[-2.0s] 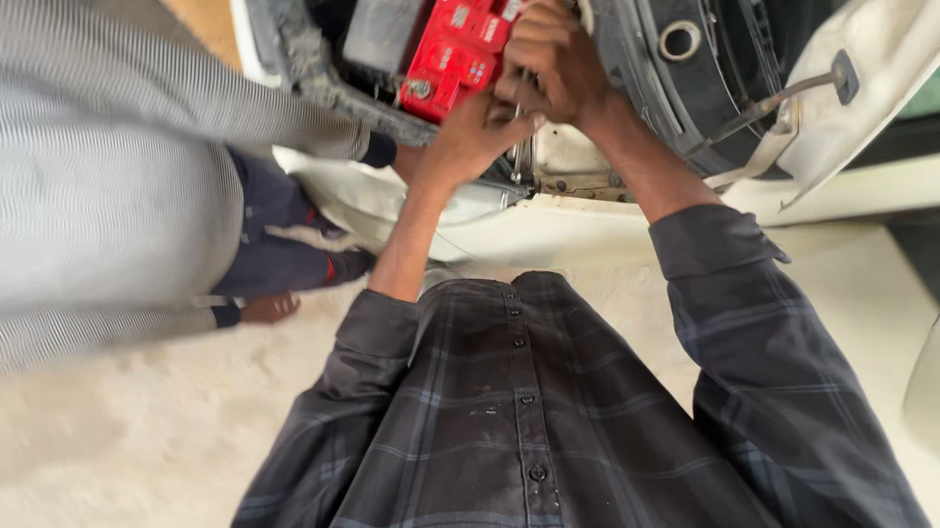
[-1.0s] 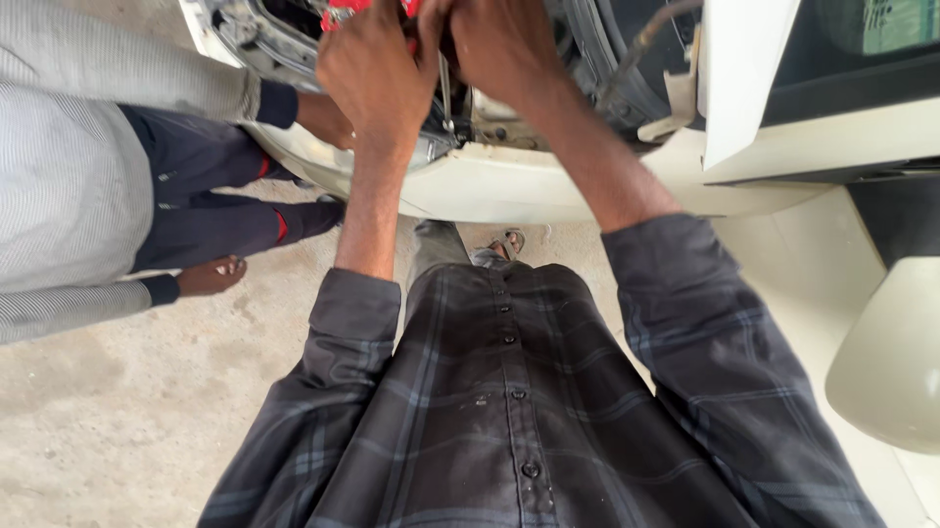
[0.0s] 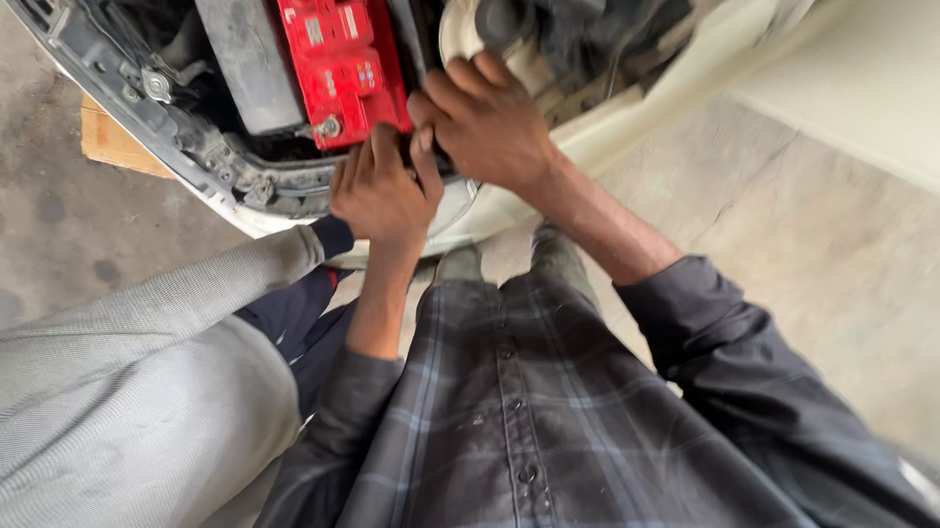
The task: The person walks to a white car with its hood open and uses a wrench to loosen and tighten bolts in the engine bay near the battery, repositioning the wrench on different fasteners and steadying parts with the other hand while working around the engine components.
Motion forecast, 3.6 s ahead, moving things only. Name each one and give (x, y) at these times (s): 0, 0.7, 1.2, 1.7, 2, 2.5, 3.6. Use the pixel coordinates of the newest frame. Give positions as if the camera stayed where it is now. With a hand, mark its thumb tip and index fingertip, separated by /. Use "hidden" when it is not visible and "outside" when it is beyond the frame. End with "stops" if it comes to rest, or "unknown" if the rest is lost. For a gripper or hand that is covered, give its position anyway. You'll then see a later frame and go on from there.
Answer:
metal T-handle socket wrench: (419, 132) (419, 135) (405, 117) (437, 61) (484, 31) (476, 57) (520, 92)
left hand: (422, 123)/(397, 148) (412, 127)/(386, 141) (405, 95)/(381, 118) (422, 124)/(425, 101) (499, 147)/(502, 130) (507, 149)/(503, 153) (515, 154)/(494, 157)
right hand: (431, 126)/(435, 111) (426, 126)/(439, 113) (409, 98)/(430, 85) (400, 85)/(442, 46) (444, 41)/(489, 6) (431, 50)/(479, 23) (456, 87)/(499, 137)

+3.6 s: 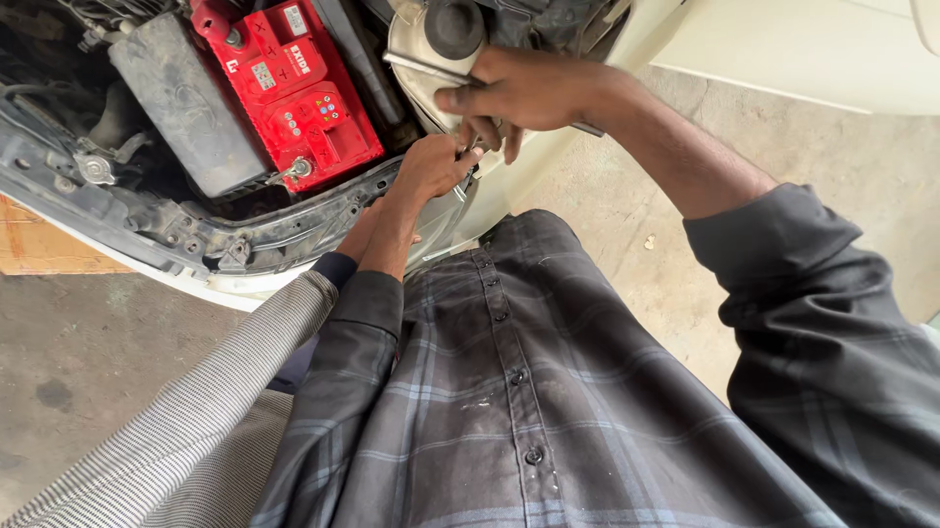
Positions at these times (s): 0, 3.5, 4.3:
metal T-handle socket wrench: (482, 91) (552, 43) (511, 78)
left hand: (482, 151)/(460, 160) (548, 79)/(534, 101) (546, 82)/(542, 99)
right hand: (439, 91)/(483, 131) (516, 11)/(542, 3) (477, 32)/(525, 101)

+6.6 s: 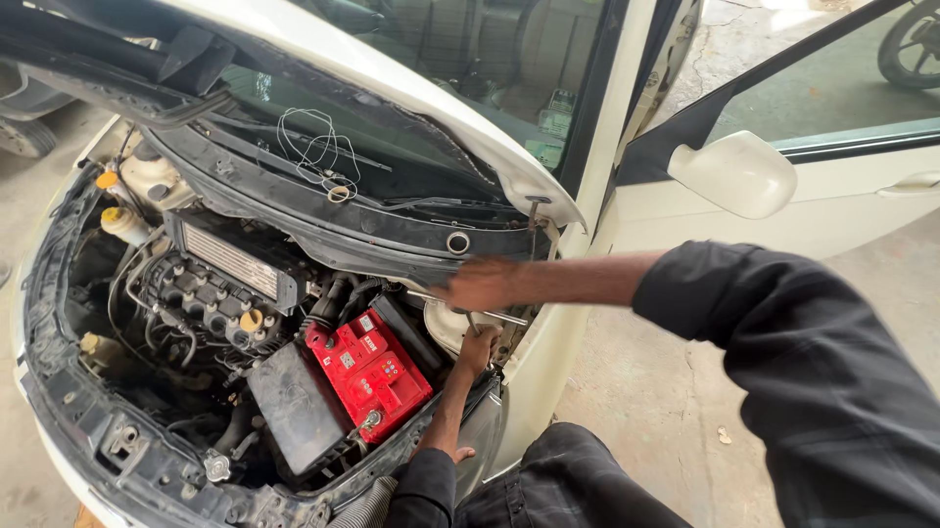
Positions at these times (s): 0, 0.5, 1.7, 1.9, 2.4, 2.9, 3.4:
left hand: (508, 315)/(496, 333) (510, 309)/(499, 327) (512, 320)/(500, 342) (510, 322)/(500, 341) (511, 324)/(495, 346) (484, 306)/(464, 295) (444, 311)/(471, 307)
right hand: (455, 311)/(458, 297) (458, 297)/(469, 287) (470, 299)/(455, 293) (465, 317)/(491, 300) (485, 294)/(457, 299) (454, 294)/(490, 300) (450, 265)/(458, 270)

